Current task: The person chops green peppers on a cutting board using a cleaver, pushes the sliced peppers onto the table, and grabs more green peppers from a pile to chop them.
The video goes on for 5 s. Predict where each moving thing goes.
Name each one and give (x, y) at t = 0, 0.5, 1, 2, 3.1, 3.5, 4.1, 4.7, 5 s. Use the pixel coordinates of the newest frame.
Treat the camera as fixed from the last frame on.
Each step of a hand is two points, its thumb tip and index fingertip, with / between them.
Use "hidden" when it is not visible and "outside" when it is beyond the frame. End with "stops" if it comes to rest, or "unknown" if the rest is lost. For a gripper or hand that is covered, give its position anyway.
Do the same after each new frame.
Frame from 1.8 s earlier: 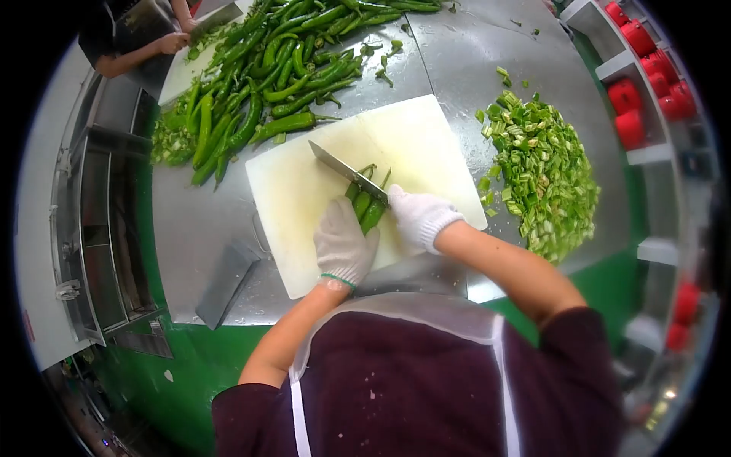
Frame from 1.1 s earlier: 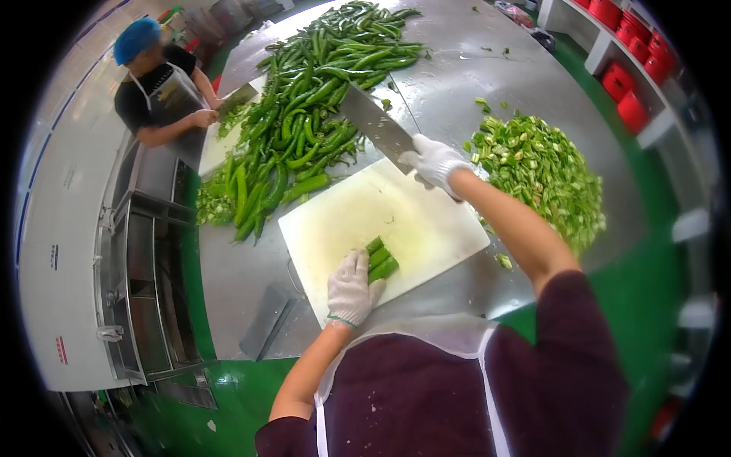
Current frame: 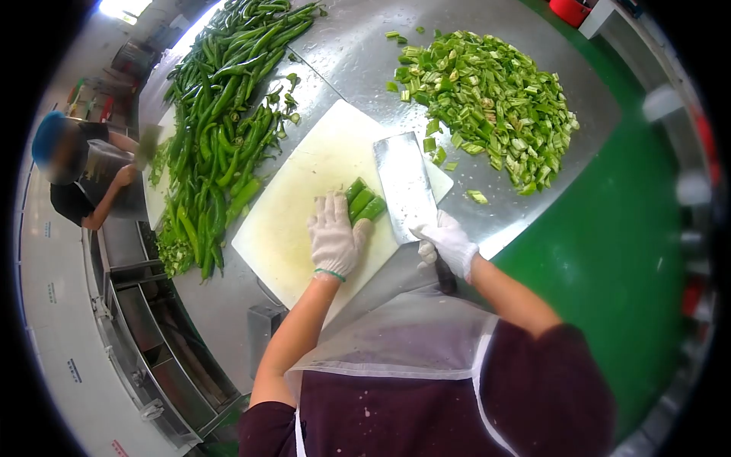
steel cleaver: (405, 191) (387, 175) (380, 190) (365, 248) (369, 180) (388, 159) (379, 173) (359, 196) (347, 200)
bunch of green peppers: (356, 209) (355, 206) (357, 211) (343, 225) (326, 231) (323, 237) (350, 235) (330, 227) (329, 230)
left hand: (365, 222)/(336, 195) (362, 222)/(338, 194) (360, 221)/(334, 193) (343, 234)/(314, 209) (322, 229)/(283, 213) (337, 252)/(293, 217) (358, 254)/(328, 213) (345, 235)/(321, 204) (346, 238)/(315, 212)
right hand: (411, 227)/(418, 221) (395, 214)/(408, 206) (395, 224)/(407, 222) (378, 281)/(387, 261) (406, 238)/(423, 216) (418, 202)/(431, 184) (431, 209)/(431, 197) (415, 222)/(416, 211) (415, 231)/(414, 217)

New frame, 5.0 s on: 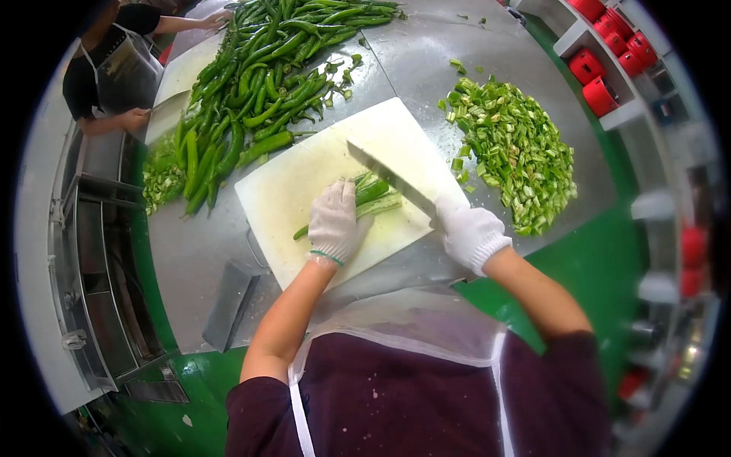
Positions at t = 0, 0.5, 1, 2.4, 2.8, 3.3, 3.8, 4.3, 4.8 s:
steel cleaver: (392, 179) (365, 177) (378, 193) (356, 203) (343, 191) (334, 207) (336, 216) (338, 205) (327, 227)
left hand: (366, 217)/(349, 181) (365, 215)/(353, 182) (359, 215)/(349, 189) (337, 220)/(332, 211) (339, 221)/(334, 212) (333, 226)/(329, 219) (305, 232)/(299, 225) (317, 228)/(313, 228) (315, 242)/(311, 239)
right hand: (445, 226)/(445, 215) (416, 206)/(414, 201) (431, 229)/(427, 222) (414, 231)/(412, 227) (397, 219)/(398, 213) (394, 229)/(393, 223) (404, 239)/(399, 231) (390, 233)/(391, 225) (382, 243)/(381, 236)

